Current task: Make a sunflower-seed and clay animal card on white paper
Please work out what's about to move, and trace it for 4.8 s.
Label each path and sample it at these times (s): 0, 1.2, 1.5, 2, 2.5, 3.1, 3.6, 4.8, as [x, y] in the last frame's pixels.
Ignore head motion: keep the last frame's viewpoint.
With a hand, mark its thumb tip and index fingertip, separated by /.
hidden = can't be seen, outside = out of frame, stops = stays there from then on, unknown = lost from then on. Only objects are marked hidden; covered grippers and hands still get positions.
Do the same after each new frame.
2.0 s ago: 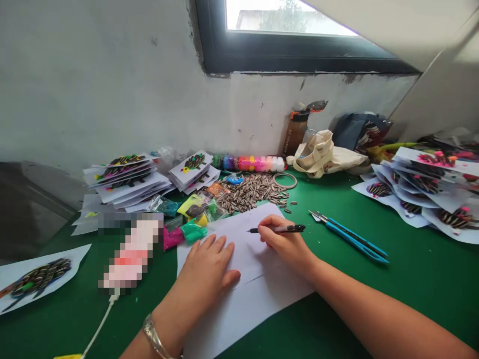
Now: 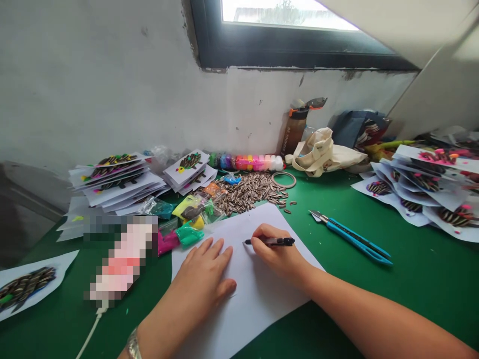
black pen: [270, 241] [292, 224] [293, 230] [272, 251] [287, 232] [290, 221] [292, 219] [266, 255]
right hand: [256, 242]/[256, 247] [279, 227]/[282, 234] [276, 232]/[277, 240] [261, 258]/[257, 263] [279, 241]/[281, 246] [281, 226]/[284, 231] [281, 225]/[284, 230] [249, 258]/[245, 261]

